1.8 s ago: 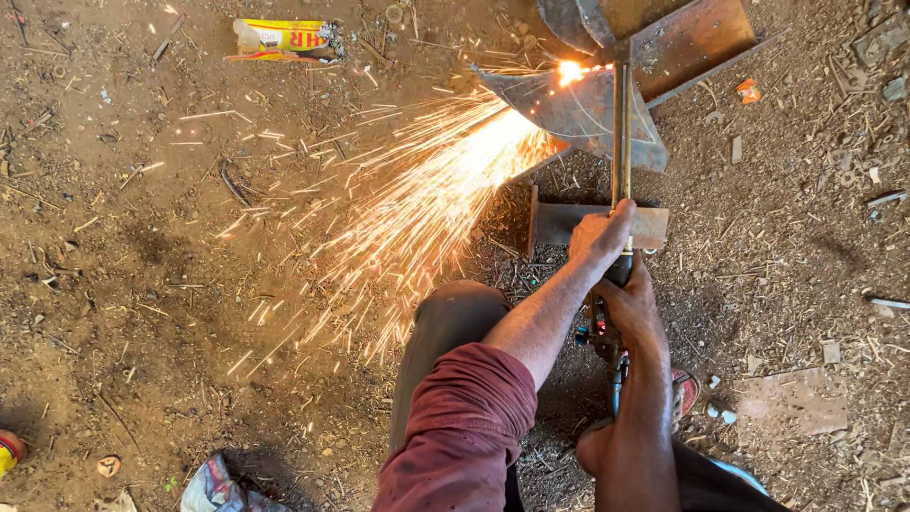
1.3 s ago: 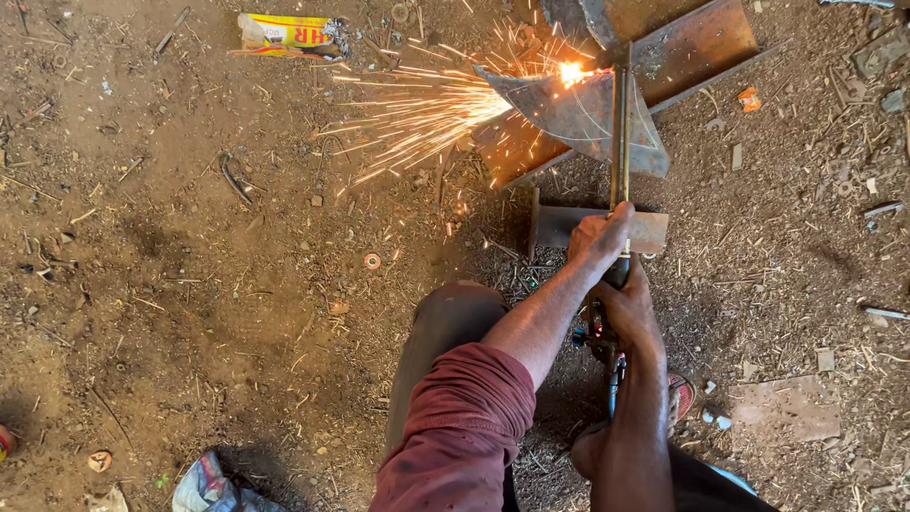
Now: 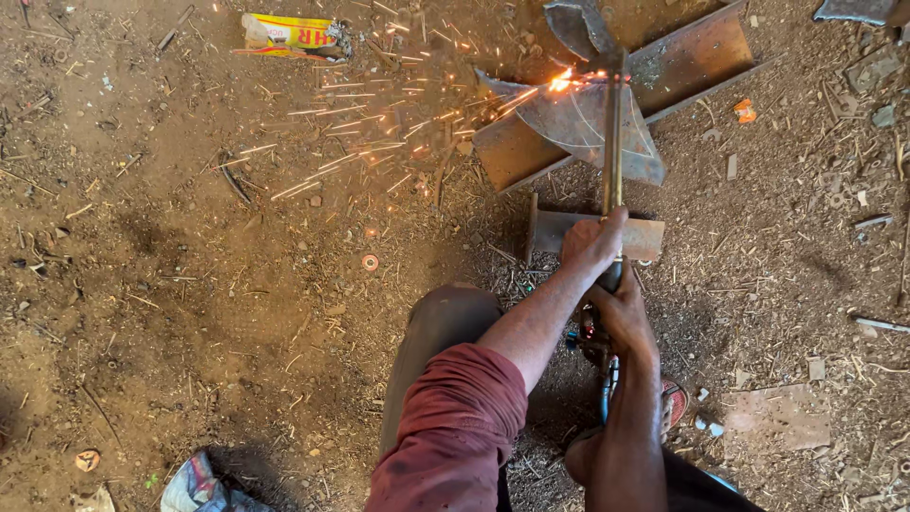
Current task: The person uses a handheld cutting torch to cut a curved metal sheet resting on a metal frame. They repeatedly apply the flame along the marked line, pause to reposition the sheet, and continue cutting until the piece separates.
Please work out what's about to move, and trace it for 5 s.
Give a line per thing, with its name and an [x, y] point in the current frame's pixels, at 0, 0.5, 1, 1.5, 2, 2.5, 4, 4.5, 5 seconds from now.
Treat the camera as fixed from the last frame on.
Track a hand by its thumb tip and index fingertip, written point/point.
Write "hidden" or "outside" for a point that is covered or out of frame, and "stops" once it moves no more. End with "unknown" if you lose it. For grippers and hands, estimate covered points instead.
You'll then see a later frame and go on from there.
brass cutting torch: [611, 218] [765, 207] [822, 247] [802, 228] [697, 206] [645, 178] [601, 219] stops
curved metal sheet with chalk lines: [586, 122] [586, 122] [572, 109] [602, 144] [607, 129] [616, 119] stops
left hand: [624, 209]/[615, 245] [697, 197]/[694, 221] [646, 168]/[642, 164] [621, 222]/[611, 222] [614, 208]/[613, 221] [640, 180]/[637, 177] [616, 230]/[602, 228] stops
right hand: [584, 290]/[601, 261] [661, 289]/[695, 265] [698, 298]/[742, 279] [686, 284]/[734, 259] [636, 284]/[658, 256] [606, 228]/[642, 208] [559, 281]/[599, 263] [559, 279]/[593, 260] [556, 278]/[586, 261]

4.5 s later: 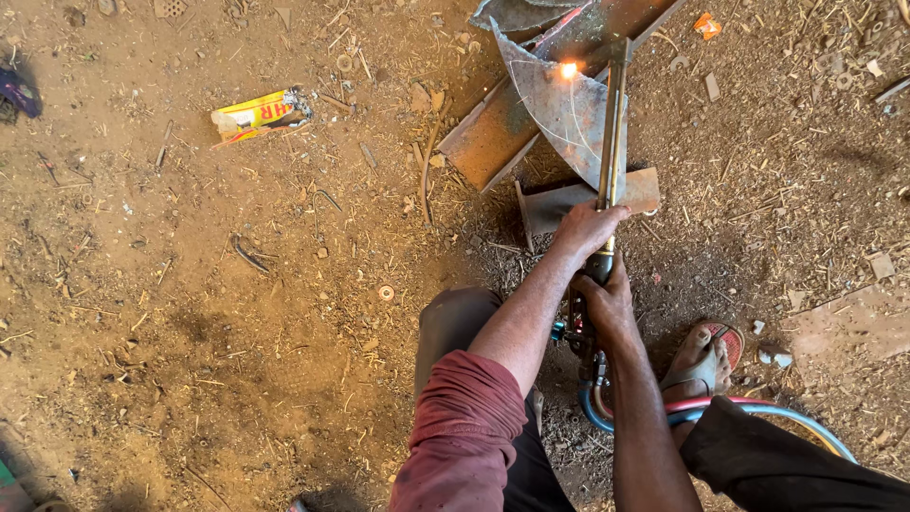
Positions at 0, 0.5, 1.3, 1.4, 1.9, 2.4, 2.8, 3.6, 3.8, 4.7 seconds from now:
right hand: [577, 282]/[611, 253] [574, 282]/[603, 256] [573, 284]/[600, 257] [573, 284]/[595, 258] [571, 283]/[591, 262] [570, 282]/[587, 260] [570, 283]/[587, 262] [569, 284]/[585, 254] stops

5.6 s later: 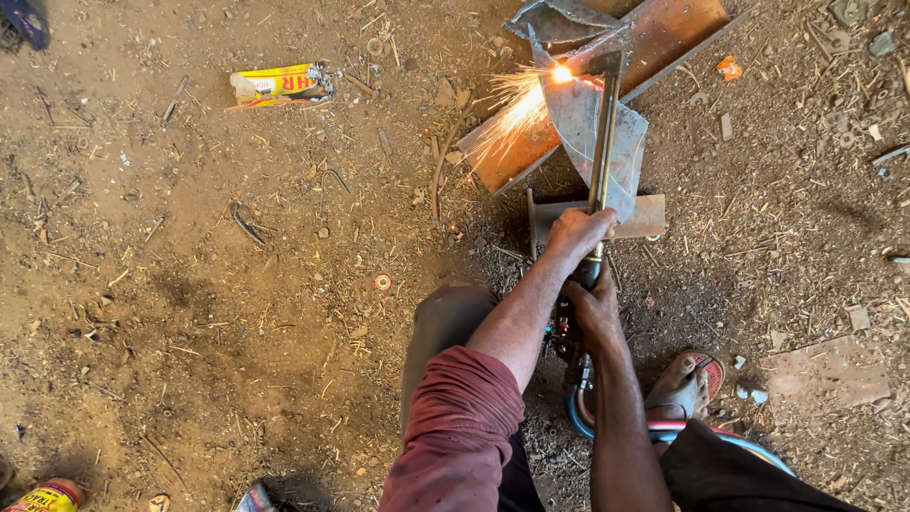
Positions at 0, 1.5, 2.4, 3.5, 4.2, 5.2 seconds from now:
brass cutting torch: [596, 213] [592, 212] [592, 210] [621, 198] [814, 217] [753, 191]
left hand: [609, 221]/[605, 232] [607, 222]/[603, 233] [606, 219]/[599, 231] [629, 208]/[617, 225] [622, 202]/[590, 198] [549, 202]/[547, 177]
right hand: [562, 286]/[581, 261] [559, 284]/[581, 262] [559, 282]/[582, 259] [576, 283]/[587, 248] [698, 270]/[744, 249] [667, 252]/[704, 227]

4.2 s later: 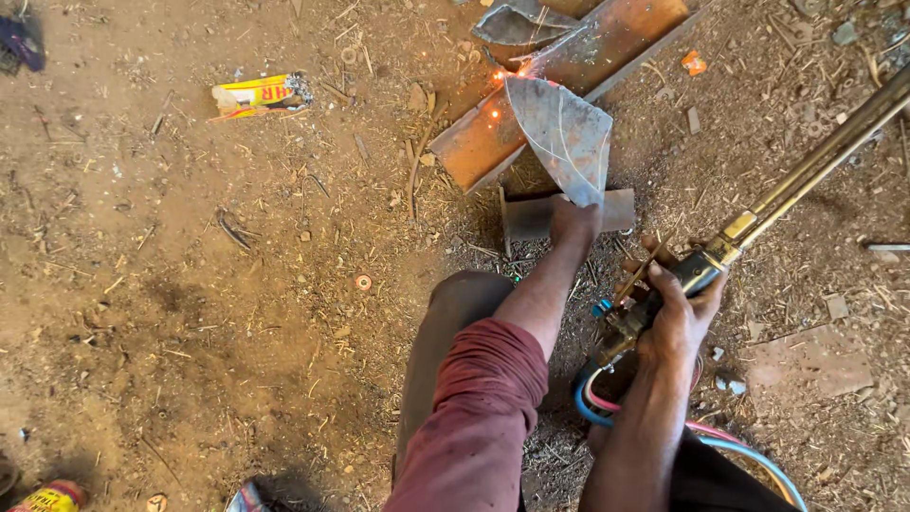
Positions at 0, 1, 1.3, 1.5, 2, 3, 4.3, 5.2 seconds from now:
brass cutting torch: [761, 213] [704, 191] [704, 188] [701, 185] [691, 181] [657, 187] [676, 178] [675, 181]
curved metal sheet with chalk lines: [566, 135] [552, 136] [550, 155] [546, 152] [523, 144] [543, 164] stops
left hand: [594, 203]/[564, 201] [522, 206]/[520, 182] [502, 211]/[497, 189] [490, 217]/[471, 193] [454, 185]/[443, 176] [566, 193]/[556, 177] [690, 208]/[669, 204] [690, 208]/[674, 204]
right hand: [656, 268]/[699, 246] [627, 251]/[662, 226] [626, 251]/[660, 227] [624, 251]/[658, 229] [621, 248]/[650, 229] [612, 258]/[639, 237] [690, 249]/[698, 221] [687, 251]/[695, 230]

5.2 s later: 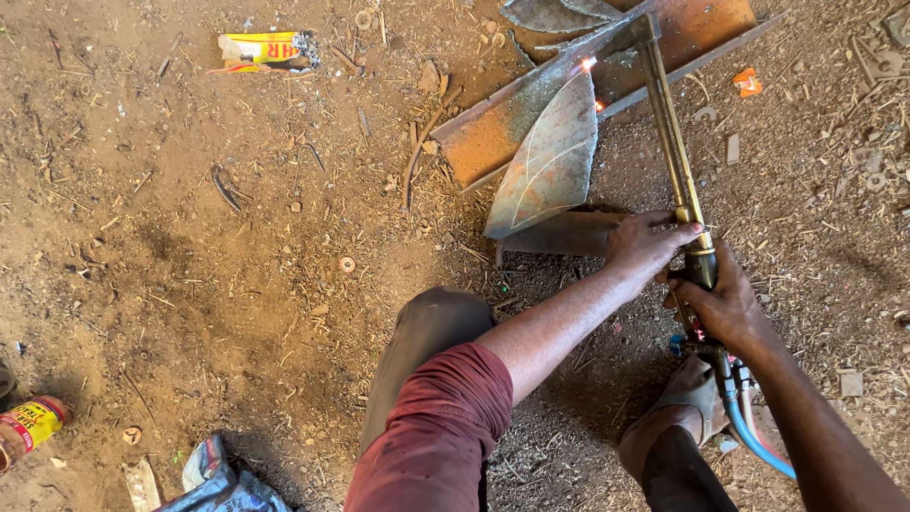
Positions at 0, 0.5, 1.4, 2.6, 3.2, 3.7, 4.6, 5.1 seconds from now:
right hand: [680, 282]/[695, 260] [677, 282]/[692, 261] [678, 282]/[695, 256] [680, 285]/[698, 251] [683, 286]/[699, 251] [683, 287]/[699, 247] [685, 289]/[709, 240] [684, 283]/[707, 243]

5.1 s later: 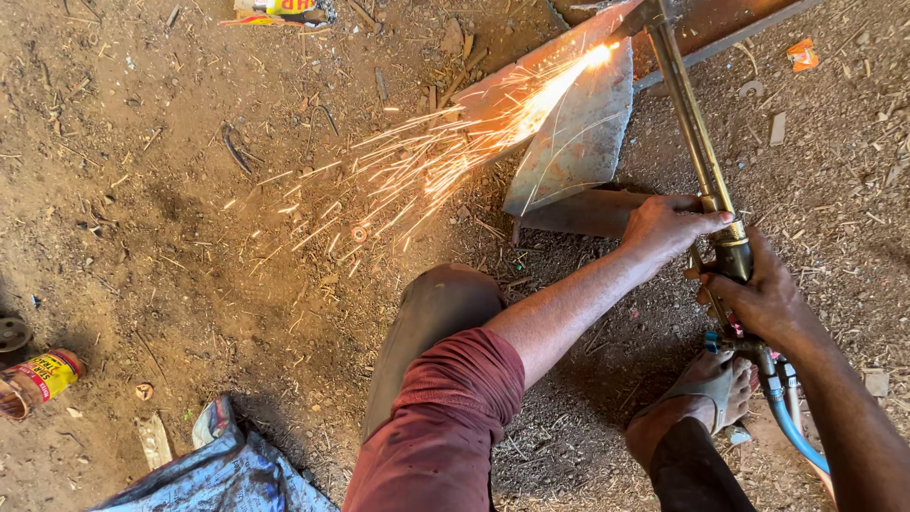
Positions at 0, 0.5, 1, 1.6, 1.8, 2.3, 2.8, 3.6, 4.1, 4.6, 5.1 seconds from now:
brass cutting torch: [712, 185] [711, 187] [775, 201] [784, 209] [780, 209] [761, 205] [705, 194] [682, 204] [715, 213] [751, 206] [689, 224]
curved metal sheet with chalk lines: [579, 134] [579, 134] [579, 134] [572, 130] [545, 112] [541, 78] [562, 79] stops
left hand: [725, 225]/[713, 220] [724, 227]/[709, 223] [640, 205]/[630, 205] [498, 208]/[494, 201] [450, 156]/[452, 157] [448, 65]/[445, 59] [686, 211]/[667, 190] [688, 227]/[675, 222] [722, 234]/[706, 224] [760, 199]/[759, 197] [700, 215]/[694, 210]
right hand: [710, 274]/[739, 233] [713, 280]/[730, 236] [724, 271]/[755, 234] [709, 288]/[743, 251] [708, 286]/[742, 249] [700, 283]/[731, 247] [667, 275]/[689, 246] [655, 276]/[679, 258] [675, 298]/[708, 269] [678, 274]/[710, 261] [633, 288]/[665, 268]

